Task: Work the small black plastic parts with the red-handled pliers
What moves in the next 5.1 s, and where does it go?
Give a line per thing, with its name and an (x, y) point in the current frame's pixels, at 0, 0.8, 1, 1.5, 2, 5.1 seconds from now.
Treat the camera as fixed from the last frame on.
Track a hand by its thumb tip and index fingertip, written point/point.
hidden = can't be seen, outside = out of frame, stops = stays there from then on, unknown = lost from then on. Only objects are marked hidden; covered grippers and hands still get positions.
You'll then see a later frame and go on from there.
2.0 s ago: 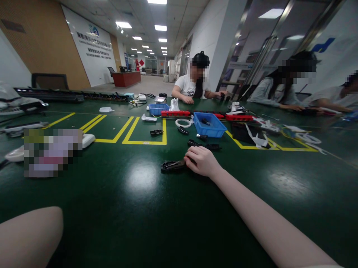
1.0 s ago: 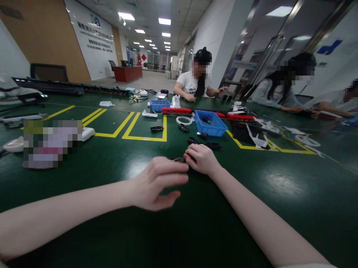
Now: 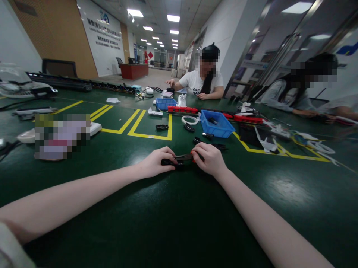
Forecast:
small black plastic part: (172, 162) (172, 162) (172, 162) (172, 162) (171, 162) (178, 167)

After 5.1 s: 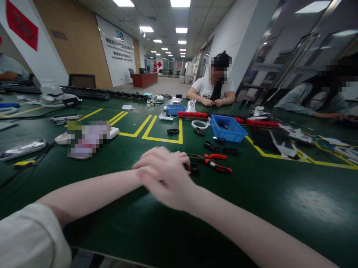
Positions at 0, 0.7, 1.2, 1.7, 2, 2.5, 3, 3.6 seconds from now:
red-handled pliers: (209, 161) (209, 161) (209, 161) (215, 158) (213, 163) (213, 168) stops

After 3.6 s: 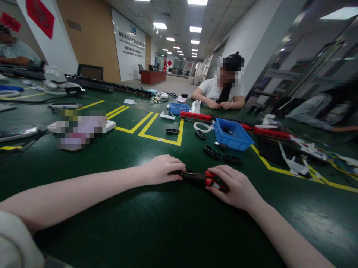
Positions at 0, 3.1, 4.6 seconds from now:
left hand: (181, 179)/(184, 173) (227, 249)/(247, 244) (180, 175)/(182, 172)
right hand: (209, 185)/(207, 172) (213, 179)/(211, 165) (209, 183)/(208, 171)

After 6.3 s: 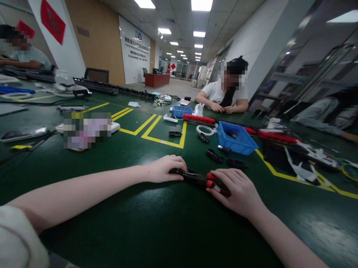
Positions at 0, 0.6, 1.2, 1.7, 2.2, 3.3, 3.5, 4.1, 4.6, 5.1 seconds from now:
right hand: (210, 187)/(210, 173) (215, 183)/(215, 171) (216, 188)/(215, 175) (214, 188)/(213, 176) (212, 187)/(212, 177) (215, 189)/(214, 176) (213, 188)/(214, 176) (215, 188)/(215, 178) (217, 187)/(218, 176) (214, 188)/(214, 179)

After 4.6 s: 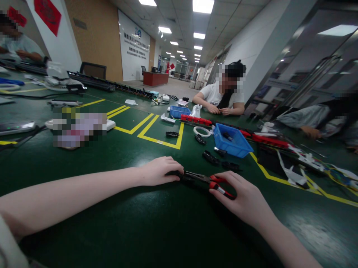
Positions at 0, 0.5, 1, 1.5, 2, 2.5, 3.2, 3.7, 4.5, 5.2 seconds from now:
red-handled pliers: (213, 182) (210, 184) (208, 183) (209, 184) (209, 184) (206, 184) (206, 187) (208, 185) (209, 185) (209, 189)
right hand: (213, 189)/(214, 179) (209, 190)/(210, 181) (208, 190)/(210, 180) (209, 190)/(211, 180) (208, 189)/(209, 182) (205, 190)/(209, 182) (206, 194)/(206, 183) (208, 193)/(209, 181) (208, 193)/(210, 181) (210, 195)/(211, 183)

